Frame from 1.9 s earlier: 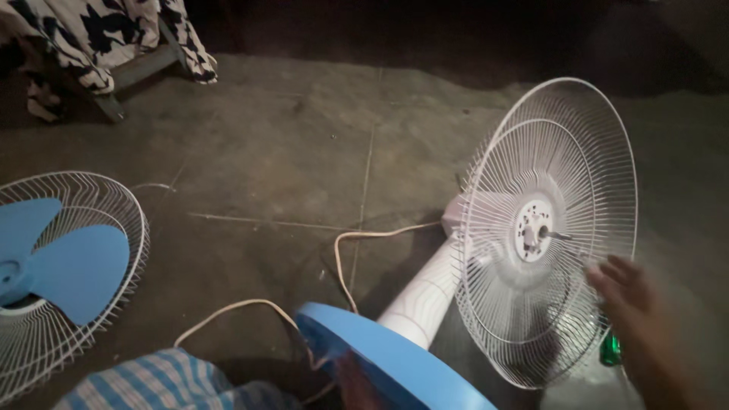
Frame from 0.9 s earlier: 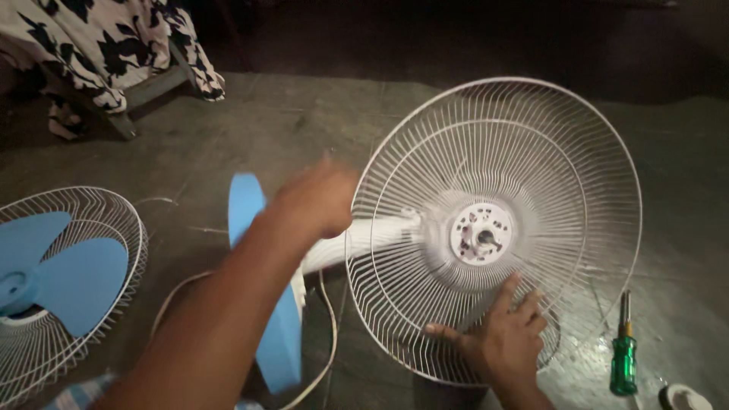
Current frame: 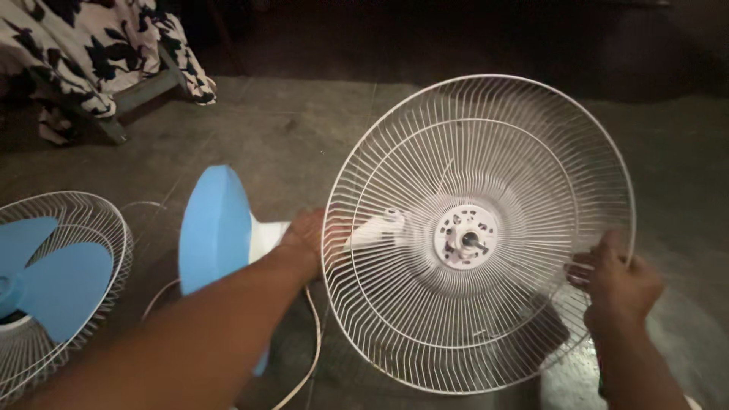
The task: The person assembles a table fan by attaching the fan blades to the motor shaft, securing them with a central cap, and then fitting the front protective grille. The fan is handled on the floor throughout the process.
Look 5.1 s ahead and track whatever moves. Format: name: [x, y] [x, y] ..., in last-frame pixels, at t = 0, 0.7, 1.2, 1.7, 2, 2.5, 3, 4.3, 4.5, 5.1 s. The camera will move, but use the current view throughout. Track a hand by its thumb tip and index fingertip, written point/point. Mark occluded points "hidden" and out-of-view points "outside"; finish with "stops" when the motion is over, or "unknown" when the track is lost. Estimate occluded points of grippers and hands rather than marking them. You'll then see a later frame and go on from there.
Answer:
table fan body with blue base and rear grille: [427, 233] [403, 235] [434, 242] [436, 229] [406, 229] [403, 217] [397, 222] [393, 209] stops
left hand: [357, 243]/[360, 233] [330, 255]/[344, 228] [320, 233]/[339, 201] [329, 227]/[350, 196] [329, 225]/[345, 207] [337, 235]/[348, 213] [340, 229]/[346, 210] [323, 218]/[326, 191] [275, 240]/[268, 217] [301, 243]/[279, 231]
right hand: [609, 228]/[590, 246] [636, 226]/[574, 245] outside/[655, 218] [720, 225]/[626, 235] [627, 228]/[568, 256] [604, 231]/[550, 256] [590, 227]/[541, 254] [598, 247]/[545, 261] [598, 245]/[541, 261] [549, 275]/[535, 278]

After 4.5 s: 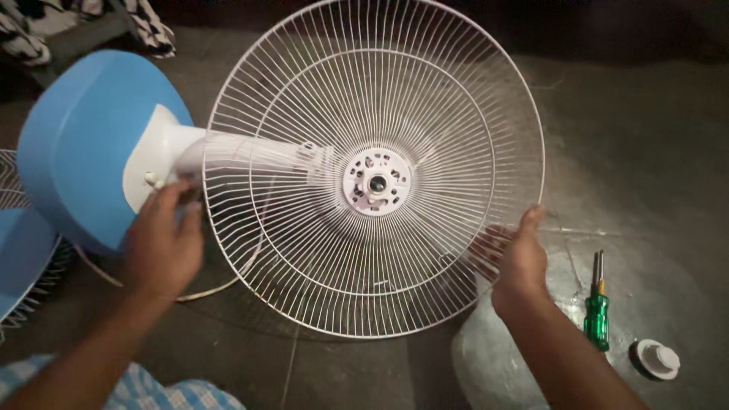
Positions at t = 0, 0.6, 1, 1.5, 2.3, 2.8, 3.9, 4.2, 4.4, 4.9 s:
table fan body with blue base and rear grille: [329, 169] [342, 166] [348, 163] [373, 155] stops
blue three-blade fan propeller: [17, 251] [17, 251] [17, 251] [17, 251] [17, 251] [17, 251] outside outside outside outside
left hand: [199, 199]/[193, 175] [229, 203]/[209, 192] outside [5, 255]/outside [10, 267]/[5, 278] [31, 260]/outside outside outside outside outside
right hand: [542, 209]/[490, 229] [494, 241]/[485, 245] [494, 255]/[490, 259] [480, 272]/[505, 276] [117, 351]/[102, 306] outside [7, 193]/[25, 186] [4, 171]/[15, 153] outside/[3, 147] [252, 198]/[258, 182]

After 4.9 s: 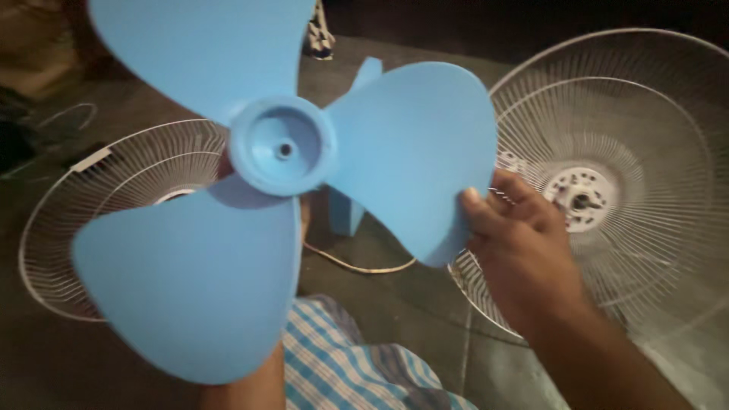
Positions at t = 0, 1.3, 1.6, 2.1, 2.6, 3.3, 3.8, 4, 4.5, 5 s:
blue three-blade fan propeller: [281, 146] [557, 229] [572, 230] [586, 223] [614, 216] [613, 217] [612, 215] [614, 216] [618, 212] [621, 211]
left hand: [150, 219]/[223, 163] [581, 237]/[550, 222] [590, 237]/[566, 215] [601, 224]/[577, 204] [626, 213]/[605, 198] [620, 218]/[610, 215] [625, 213]/[617, 203] [630, 213]/[623, 202] [628, 210]/[617, 198] [634, 211]/[621, 198]
right hand: [476, 204]/[470, 190] outside outside outside outside outside outside outside outside outside

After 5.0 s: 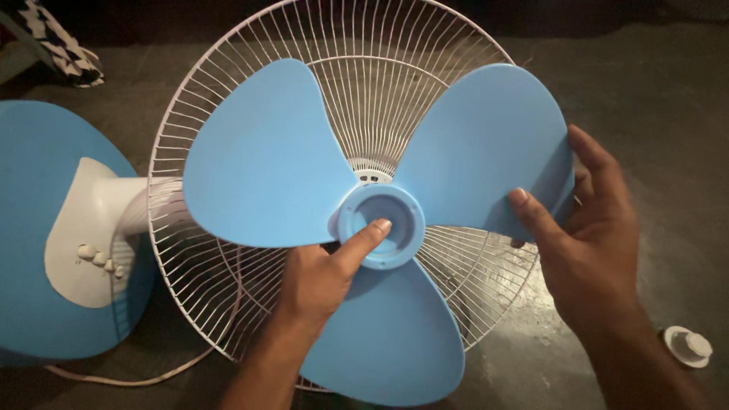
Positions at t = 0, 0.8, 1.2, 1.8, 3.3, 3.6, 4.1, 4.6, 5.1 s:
table fan body with blue base and rear grille: [353, 165] [353, 165] [353, 165] [353, 165] [340, 175] [346, 180] [339, 178] [345, 178] [352, 178]
blue three-blade fan propeller: [380, 225] [381, 227] [379, 223] [376, 216] [362, 207] [366, 228] [371, 227] stops
left hand: [386, 227]/[377, 208] [386, 228]/[374, 208] [383, 227]/[366, 212] [363, 240]/[302, 234] [383, 231]/[377, 194] [379, 244]/[372, 231] [395, 251]/[375, 234] [258, 333]/[250, 320] [279, 346]/[283, 306]
right hand: [517, 197]/[567, 128] [499, 215]/[547, 148] [483, 227]/[556, 155] [394, 264]/[396, 205] [498, 251]/[488, 221] [506, 261]/[487, 239] [509, 266]/[489, 243] [404, 276]/[396, 227] [385, 281]/[361, 244]

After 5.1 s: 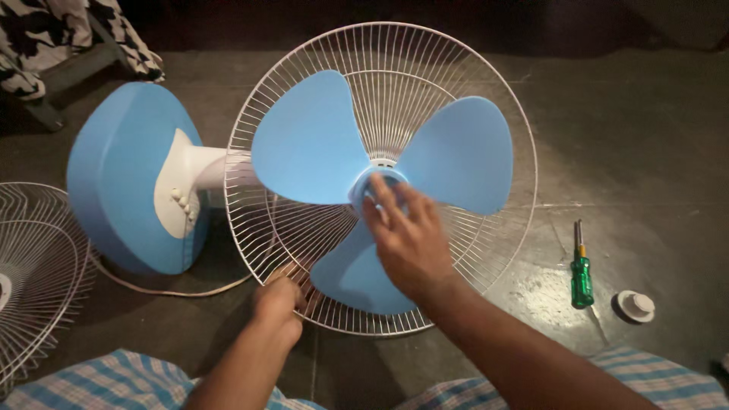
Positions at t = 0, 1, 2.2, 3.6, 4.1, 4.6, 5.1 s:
table fan body with blue base and rear grille: [364, 165] [344, 183] [331, 186] stops
white round blade cap: [636, 305] [636, 305] hidden hidden hidden hidden [639, 280]
left hand: [299, 291]/[303, 262] [307, 281]/[303, 276] [469, 248]/[387, 214] [663, 293]/[632, 310] [656, 287]/[627, 306] [655, 290]/[622, 298] [635, 277]/[623, 273]
right hand: [385, 223]/[370, 195] [390, 234]/[392, 191] [570, 243]/[591, 215] [645, 314]/[651, 332] [646, 311]/[650, 321] [649, 311]/[655, 319] [648, 286]/[655, 290]

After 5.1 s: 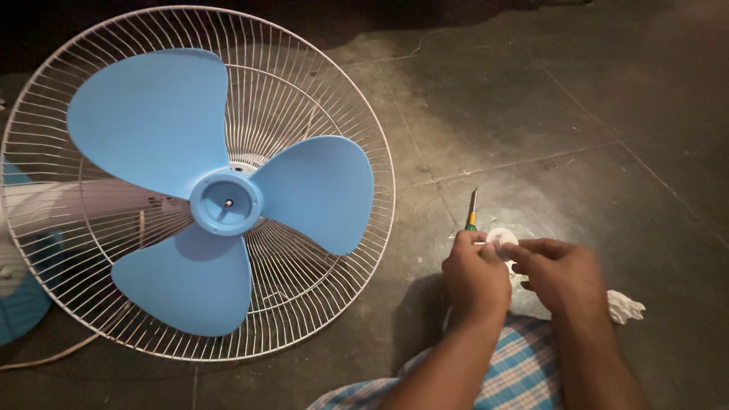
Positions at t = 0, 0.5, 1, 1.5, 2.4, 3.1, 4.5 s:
white round blade cap: [501, 243] [453, 229] [391, 220] [295, 237] [119, 208] [194, 186] [225, 196]
left hand: [493, 242]/[485, 239] [444, 239]/[443, 228] [378, 233]/[382, 224] [283, 258]/[293, 236] [79, 231]/[124, 209] [185, 204]/[200, 188] [232, 218]/[215, 199]
right hand: [507, 247]/[517, 248] [465, 237]/[475, 228] [412, 233]/[413, 221] [317, 250]/[323, 231] [150, 212]/[165, 199] [199, 215]/[183, 170] [223, 215]/[211, 180]

